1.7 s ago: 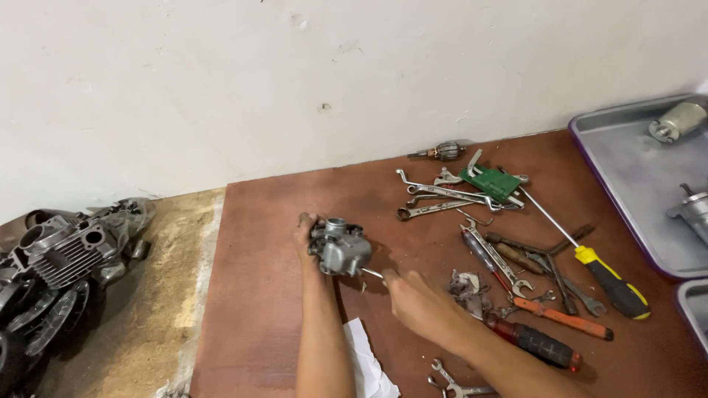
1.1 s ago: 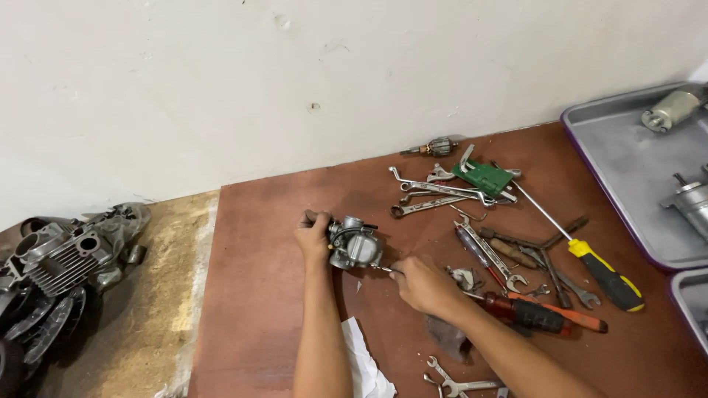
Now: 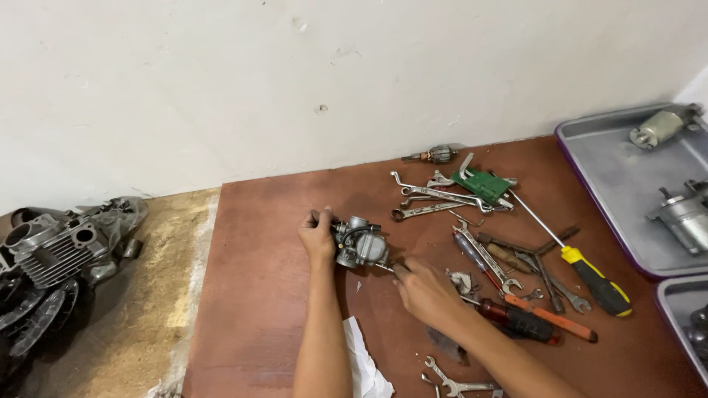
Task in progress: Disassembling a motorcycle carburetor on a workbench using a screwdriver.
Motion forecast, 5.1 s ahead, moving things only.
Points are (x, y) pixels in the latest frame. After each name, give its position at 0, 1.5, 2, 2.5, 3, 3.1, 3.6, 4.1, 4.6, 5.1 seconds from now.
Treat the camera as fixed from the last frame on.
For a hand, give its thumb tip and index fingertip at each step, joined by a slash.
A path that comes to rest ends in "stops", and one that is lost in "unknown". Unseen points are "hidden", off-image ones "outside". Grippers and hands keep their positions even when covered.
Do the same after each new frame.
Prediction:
long screwdriver with red and black handle: (482, 306) (479, 315) (485, 315) (476, 293) (481, 289) (484, 288) (485, 287) (485, 289) (481, 303) (483, 304)
right hand: (399, 281)/(397, 273) (487, 327)/(478, 304) (488, 321)/(496, 301) (483, 294)/(489, 282) (471, 286)/(470, 277) (473, 281)/(467, 272) (453, 271)/(450, 265) (429, 273)/(430, 263) (425, 277)/(425, 270) (417, 274)/(418, 270)

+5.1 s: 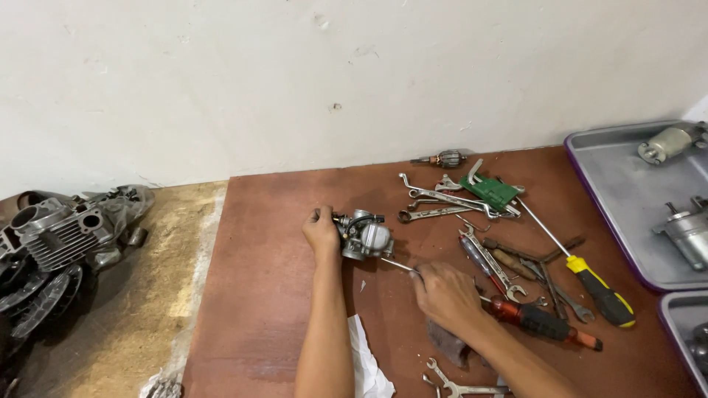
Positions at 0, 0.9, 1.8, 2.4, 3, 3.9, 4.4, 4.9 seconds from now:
long screwdriver with red and black handle: (492, 303) (485, 315) (475, 318) (475, 318) (470, 313) (479, 280) stops
right hand: (421, 274)/(422, 270) (418, 275)/(416, 269) (399, 265)/(400, 260) (382, 223)/(380, 224) (407, 275)/(415, 274) (417, 250)/(414, 251) stops

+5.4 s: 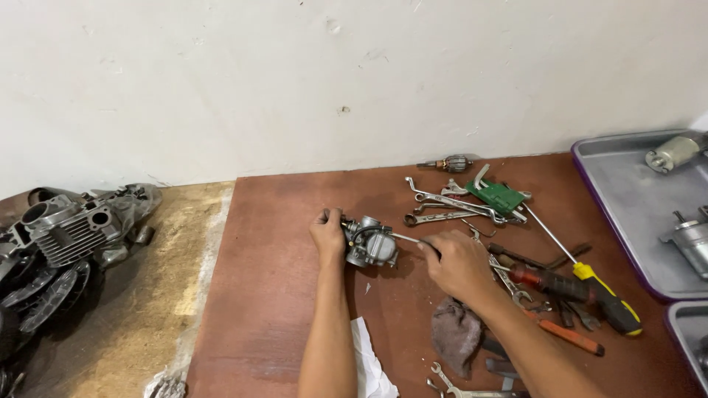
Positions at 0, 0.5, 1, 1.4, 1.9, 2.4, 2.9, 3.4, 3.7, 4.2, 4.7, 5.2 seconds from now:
long screwdriver with red and black handle: (510, 271) (496, 286) (492, 339) (492, 339) (492, 339) (492, 339) (492, 339) (496, 346) (494, 346) (499, 323) (505, 301) (504, 301)
right hand: (422, 248)/(426, 245) (413, 258)/(418, 259) (409, 304)/(417, 304) (390, 240)/(390, 238) (389, 239)/(388, 235) (391, 246)/(389, 242) (419, 308)/(431, 301) (452, 352)/(449, 336) (465, 352)/(470, 334) (481, 321)/(472, 311) (467, 282)/(465, 276) (467, 283)/(465, 276)

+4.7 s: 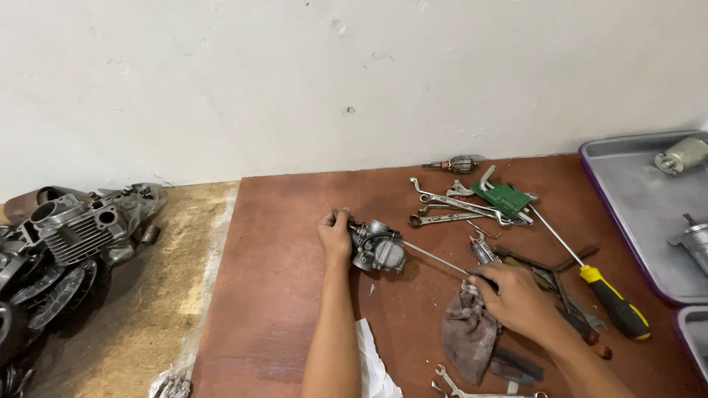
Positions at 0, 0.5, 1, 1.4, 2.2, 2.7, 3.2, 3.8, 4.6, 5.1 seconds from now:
long screwdriver with red and black handle: (514, 301) (514, 300) (514, 284) (515, 289) (523, 289) (518, 293) (505, 310) (507, 339) stops
right hand: (474, 281)/(472, 276) (474, 283)/(471, 276) (473, 272)/(476, 272) (467, 271)/(471, 269) (440, 260)/(450, 263) (432, 260)/(439, 259) (420, 260)/(429, 255) (422, 309)/(423, 302) (401, 243)/(399, 241) (404, 239)/(404, 234)

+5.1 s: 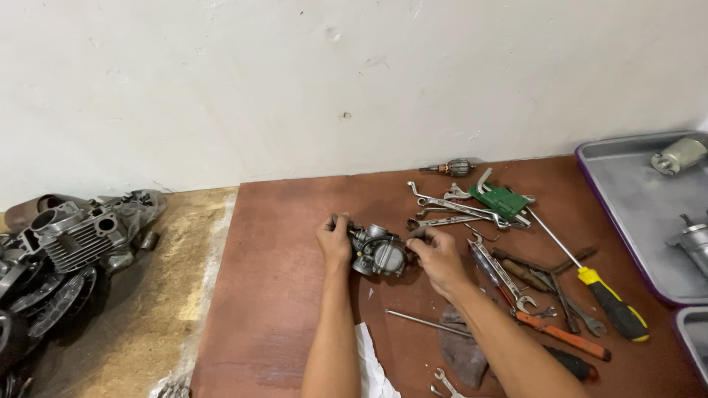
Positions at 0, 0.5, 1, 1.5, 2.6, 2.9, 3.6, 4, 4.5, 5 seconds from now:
metal carburetor: (377, 251) (376, 251) (381, 243) (378, 231) (378, 221) (376, 219) (372, 213) (376, 213) stops
small screw: (407, 243) (422, 290) stops
left hand: (349, 213)/(348, 229) (347, 214)/(348, 229) (354, 214)/(353, 226) (342, 209)/(360, 206) (377, 228)/(366, 210) (375, 224)/(365, 212) (369, 213)/(362, 208) (374, 216)/(367, 208) (378, 218)/(365, 213) (382, 219)/(367, 212)
right hand: (403, 241)/(402, 236) (422, 295)/(426, 283) (403, 265)/(414, 252) (398, 235)/(404, 223) (394, 222)/(396, 205) (402, 241)/(403, 230) (386, 229)/(390, 219) (387, 228)/(394, 222) (392, 224)/(399, 225) (399, 222)/(403, 223)

